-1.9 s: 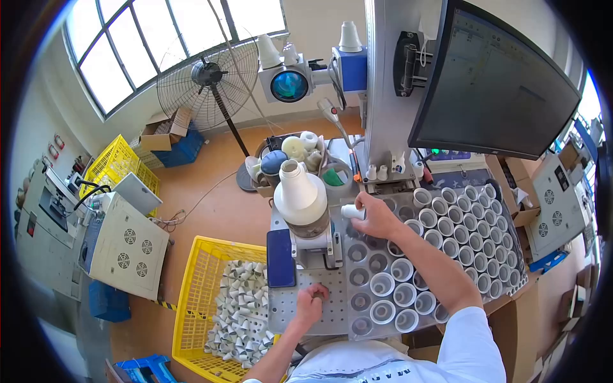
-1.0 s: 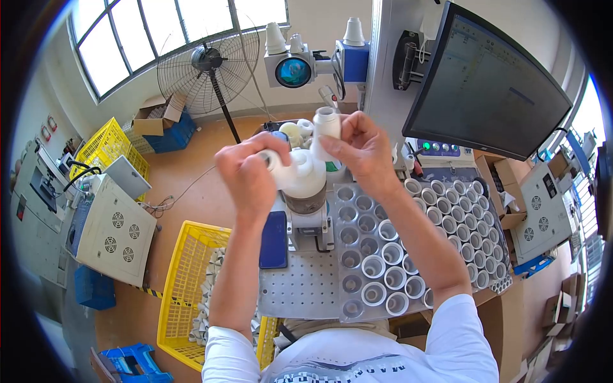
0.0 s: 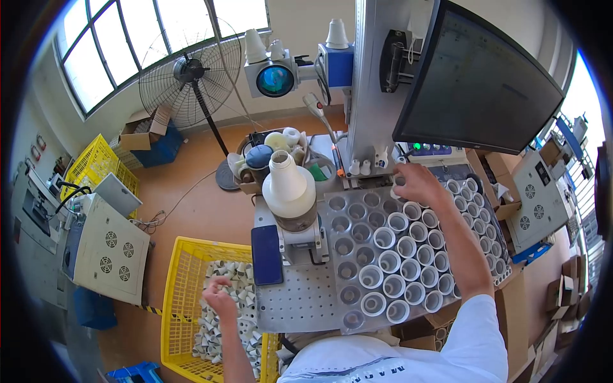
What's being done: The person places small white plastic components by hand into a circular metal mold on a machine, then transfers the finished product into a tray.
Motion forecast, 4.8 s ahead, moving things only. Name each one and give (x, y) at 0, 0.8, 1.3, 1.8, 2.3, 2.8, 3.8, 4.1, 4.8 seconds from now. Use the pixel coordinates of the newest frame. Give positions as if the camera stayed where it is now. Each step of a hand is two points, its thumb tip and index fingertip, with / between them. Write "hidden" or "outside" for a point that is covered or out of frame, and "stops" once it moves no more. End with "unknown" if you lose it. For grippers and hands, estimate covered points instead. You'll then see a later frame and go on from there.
white plastic cone housing: (284, 171) (284, 171) (284, 171) (284, 171) (218, 220) hidden hidden hidden hidden
white plastic cone housing: (398, 183) (331, 211) (331, 212) (346, 191) (282, 168) stops
white plastic cone housing: (384, 237) (384, 237) (384, 237) (384, 237) (383, 237) (383, 237) (343, 204) stops
left hand: (224, 292)/(228, 284) (295, 289)/(303, 285) (296, 289)/(303, 285) (240, 240)/(249, 226) (197, 221)/(215, 220) (186, 287)/(191, 281) (305, 290)/(312, 285) (305, 290)/(311, 285) (256, 275)/(262, 267)
right hand: (401, 190)/(400, 173) (334, 219)/(337, 203) (334, 219)/(340, 206) (345, 202)/(358, 197) (280, 188)/(301, 183) (381, 245)/(379, 228) (347, 215)/(352, 199) (347, 213)/(355, 200) (347, 213)/(357, 203)

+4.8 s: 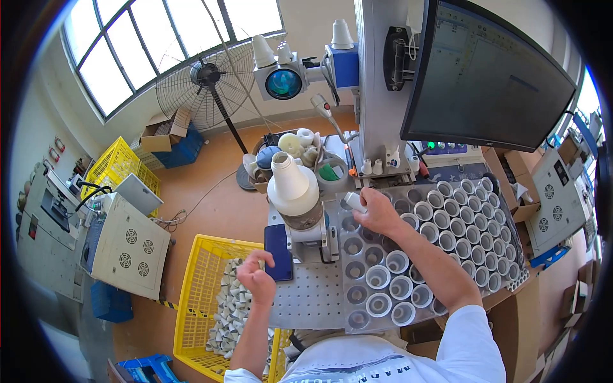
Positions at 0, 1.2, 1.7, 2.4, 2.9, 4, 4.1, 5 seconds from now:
white plastic cone housing: (355, 202) (288, 172) (288, 172) (288, 172) (288, 172) (227, 230) (215, 249) hidden
white plastic cone housing: (377, 277) (376, 278) (354, 224) (353, 205) (354, 205) (293, 169) (289, 169) (289, 172)
white plastic cone housing: (397, 261) (397, 261) (397, 261) (397, 261) (397, 261) (397, 261) (397, 261) (354, 211)
left hand: (263, 271)/(269, 263) (221, 288)/(225, 281) (305, 291)/(314, 287) (304, 291)/(314, 286) (305, 291)/(314, 286) (207, 232)/(220, 230) (203, 249)/(213, 246) (310, 288)/(319, 284)
right hand: (356, 212)/(366, 202) (373, 291)/(374, 268) (359, 236)/(358, 217) (353, 215)/(362, 203) (354, 215)/(364, 204) (286, 194)/(306, 189) (300, 195)/(318, 189) (361, 219)/(361, 200)

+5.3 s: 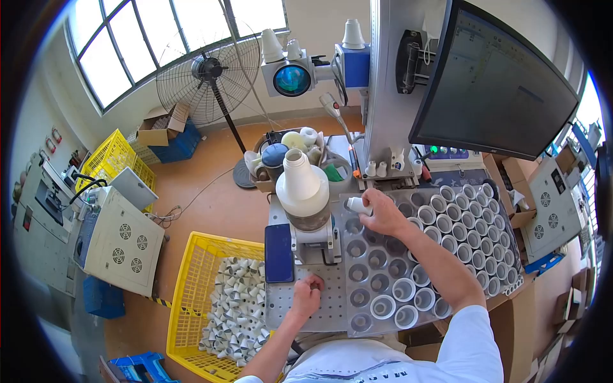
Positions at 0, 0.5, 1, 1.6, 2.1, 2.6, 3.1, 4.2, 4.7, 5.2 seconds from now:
white plastic cone housing: (297, 169) (297, 169) (297, 169) (298, 172) (196, 267) hidden hidden hidden hidden hidden
white plastic cone housing: (359, 206) (361, 206) (361, 206) (348, 146) (298, 171) (298, 171) (298, 171) (298, 171) (298, 171) (206, 243)
white plastic cone housing: (414, 226) (414, 226) (414, 226) (414, 226) (414, 226) (406, 215) (348, 212) (352, 211) (361, 184) (298, 171)
left hand: (312, 291)/(319, 286) (313, 290)/(320, 285) (301, 287)/(309, 282) (278, 165)/(297, 167) (190, 262)/(196, 259) (284, 289)/(291, 282) (304, 287)/(312, 282) (304, 286)/(312, 282) (267, 164)/(284, 150) (193, 237)/(205, 233)
right hand: (363, 216)/(368, 203) (364, 216)/(373, 207) (364, 216)/(373, 207) (347, 153)/(372, 159) (376, 200)/(384, 190) (401, 223)/(404, 207) (350, 222)/(357, 206) (354, 221)/(363, 208) (359, 194)/(376, 192) (297, 189)/(319, 181)

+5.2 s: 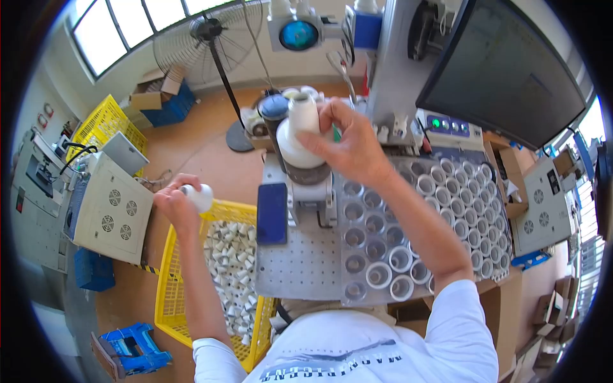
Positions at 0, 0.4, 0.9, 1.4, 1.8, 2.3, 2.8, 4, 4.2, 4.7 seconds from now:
white plastic cone housing: (378, 275) (377, 276) (375, 175) (377, 164) (377, 165) (379, 166) (387, 123) (298, 117) stops
white plastic cone housing: (426, 185) (426, 185) (426, 185) (426, 185) (426, 185) (426, 185) hidden (415, 165) (373, 161) (370, 168)
left hand: (182, 191)/(195, 187) (195, 231)/(201, 223) (301, 252)/(305, 247) (300, 251)/(306, 246) (301, 251)/(307, 247) (287, 253)/(291, 250) (259, 101)/(283, 87) (297, 258)/(304, 252) (317, 256)/(324, 254) (314, 256)/(322, 252)
right hand: (302, 135)/(326, 130) (380, 280)/(368, 261) (385, 187)/(384, 166) (376, 175)/(384, 156) (378, 178)/(387, 161) (382, 178)/(392, 164) (385, 137)/(401, 136) (413, 174)/(417, 156) (378, 168)/(382, 151) (377, 177)/(383, 158)

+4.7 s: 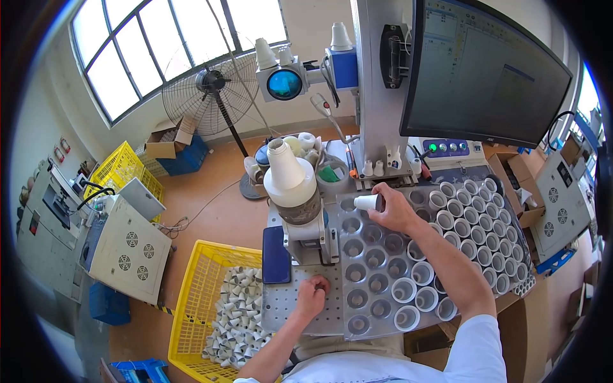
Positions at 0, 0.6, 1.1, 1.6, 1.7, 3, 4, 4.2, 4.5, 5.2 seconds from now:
white plastic cone housing: (283, 162) (283, 162) (283, 162) (285, 160) (243, 186) hidden hidden hidden hidden hidden
white plastic cone housing: (368, 203) (369, 202) (371, 203) (338, 134) (296, 141) (280, 160) (280, 160) (280, 160) (280, 160) (224, 214)
white plastic cone housing: (417, 250) (417, 250) (417, 250) (417, 250) (412, 246) (359, 208) (366, 206) (366, 206) (366, 205) (282, 158)
left hand: (316, 293)/(325, 289) (318, 291)/(325, 288) (305, 287)/(315, 283) (262, 150)/(279, 152) (225, 180)/(244, 182) (317, 295)/(325, 289) (315, 296)/(324, 289) (316, 295)/(324, 288) (300, 288)/(310, 282) (202, 207)/(220, 210)
right hand: (371, 211)/(377, 191) (374, 212)/(379, 193) (375, 213)/(381, 194) (332, 145)/(350, 145) (291, 161)/(312, 155) (364, 219)/(371, 205) (365, 217)/(378, 208) (365, 217)/(378, 208) (366, 216)/(379, 207) (280, 173)/(304, 169)

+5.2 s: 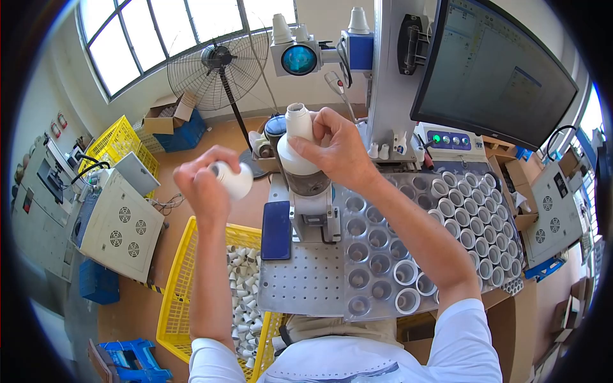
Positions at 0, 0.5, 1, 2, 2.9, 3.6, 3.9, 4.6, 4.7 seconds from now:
white plastic cone housing: (233, 179) (219, 285) hidden hidden hidden hidden hidden hidden hidden
white plastic cone housing: (299, 125) (298, 129) (298, 129) (298, 129) (298, 129) (201, 257) hidden hidden hidden
white plastic cone housing: hidden (433, 219) (389, 182) (382, 184) (382, 166) (299, 129) stops
white plastic cone housing: (405, 272) (405, 272) (405, 272) (405, 272) (405, 272) (405, 272) (402, 273) (368, 188) (370, 189)
left hand: (213, 168)/(231, 173) (189, 258)/(192, 252) (316, 266)/(323, 260) (315, 265)/(321, 260) (266, 141)/(281, 125) (189, 249)/(195, 245) (232, 268)/(238, 261) (314, 266)/(322, 261) (314, 266)/(322, 261)
right hand: (299, 138)/(323, 137) (429, 226)/(429, 208) (398, 193)/(401, 177) (384, 196)/(395, 185) (381, 179)/(396, 173) (374, 189)/(381, 173) (400, 282)/(405, 261) (374, 199)/(380, 184) (375, 200)/(382, 186)

